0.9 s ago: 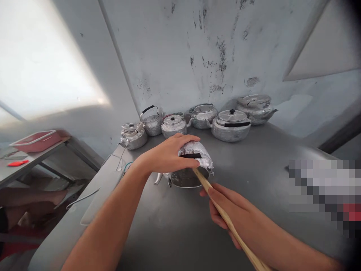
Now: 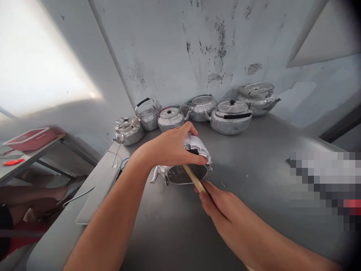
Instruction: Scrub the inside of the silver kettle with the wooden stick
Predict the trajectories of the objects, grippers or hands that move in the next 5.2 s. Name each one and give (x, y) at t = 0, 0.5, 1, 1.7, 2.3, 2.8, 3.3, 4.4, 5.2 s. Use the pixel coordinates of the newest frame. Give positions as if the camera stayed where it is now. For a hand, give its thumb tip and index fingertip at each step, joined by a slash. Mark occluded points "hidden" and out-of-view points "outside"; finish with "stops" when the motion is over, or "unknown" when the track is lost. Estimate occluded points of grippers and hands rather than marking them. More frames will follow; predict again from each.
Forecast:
wooden stick: (215, 215) (213, 213) (213, 212) (214, 207) (213, 207) (212, 209) (211, 211) (214, 213) (215, 213)
left hand: (210, 162)/(196, 139) (207, 159)/(196, 140) (206, 158)/(204, 139) (203, 156)/(204, 139) stops
right hand: (199, 190)/(197, 203) (198, 203)/(190, 183) (200, 196)/(189, 174) (200, 191)/(192, 173) (201, 192)/(191, 173) unknown

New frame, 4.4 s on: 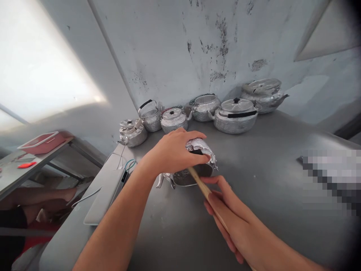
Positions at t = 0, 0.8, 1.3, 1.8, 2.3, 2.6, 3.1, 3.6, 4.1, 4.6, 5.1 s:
left hand: (208, 157)/(207, 139) (207, 157)/(207, 139) (210, 157)/(207, 140) (223, 154)/(205, 134) stops
right hand: (209, 187)/(200, 191) (207, 190)/(201, 191) (207, 192)/(203, 203) (204, 200)/(206, 221) (205, 192)/(211, 214) (207, 188)/(214, 214) (205, 189)/(211, 216) (207, 191)/(214, 217) (207, 188)/(212, 214) stops

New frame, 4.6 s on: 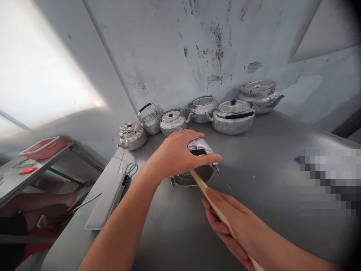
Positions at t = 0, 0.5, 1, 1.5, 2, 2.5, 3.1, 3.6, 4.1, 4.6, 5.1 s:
left hand: (222, 159)/(205, 137) (221, 158)/(205, 137) (220, 158)/(204, 137) (221, 156)/(204, 137) (221, 155)/(204, 137) (221, 154)/(204, 137) (220, 153)/(205, 137) (220, 154)/(205, 137) (219, 151)/(203, 136) (217, 148)/(200, 135) (219, 151)/(203, 136)
right hand: (206, 189)/(210, 215) (205, 188)/(209, 214) (206, 188)/(207, 212) (209, 189)/(208, 212) (208, 198)/(196, 183) (203, 196)/(196, 184) (203, 195)/(197, 184) (203, 195)/(198, 181) unknown

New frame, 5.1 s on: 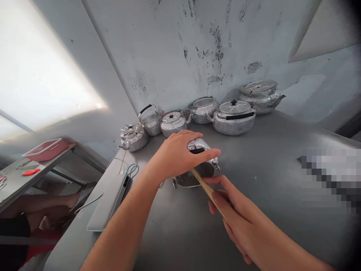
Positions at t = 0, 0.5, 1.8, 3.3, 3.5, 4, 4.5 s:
dented silver kettle: (194, 163) (194, 162) hidden (194, 162) (194, 162) (192, 160) (186, 166)
wooden stick: (225, 213) (224, 213) (225, 214) (225, 214) (224, 215) (227, 208) (244, 204)
right hand: (211, 188)/(205, 191) (211, 187)/(205, 188) (213, 186)/(208, 189) (210, 186)/(205, 184) (210, 187)/(205, 186) (210, 185)/(209, 183) (210, 182)/(210, 176)

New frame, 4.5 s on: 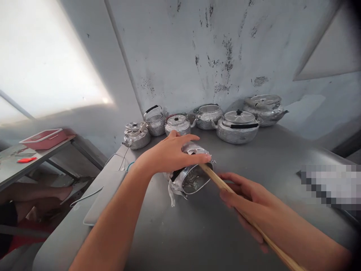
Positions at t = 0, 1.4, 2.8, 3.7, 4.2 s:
dented silver kettle: (190, 169) (196, 167) (199, 163) (196, 163) (196, 163)
wooden stick: (245, 211) (247, 223) (233, 218) stops
left hand: (212, 156)/(200, 140) (223, 155)/(214, 152) (228, 151)/(211, 151) (223, 154)/(210, 143) (222, 154)/(210, 143)
right hand: (214, 186)/(212, 181) (219, 186)/(221, 205) (210, 185)/(208, 187) stops

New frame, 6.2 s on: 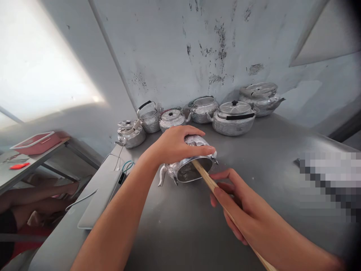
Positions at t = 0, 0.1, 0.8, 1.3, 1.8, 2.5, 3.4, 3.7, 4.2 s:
wooden stick: (228, 212) (226, 214) (231, 214) (228, 214) (229, 215) (235, 214) (235, 217) (239, 212) (232, 210)
right hand: (212, 186)/(211, 191) (212, 187)/(211, 192) (211, 187)/(212, 193) (210, 188)/(210, 193) (210, 188)/(209, 193) (210, 185)/(208, 187) (210, 185)/(208, 186) (212, 183)/(211, 185) (213, 192)/(224, 214)

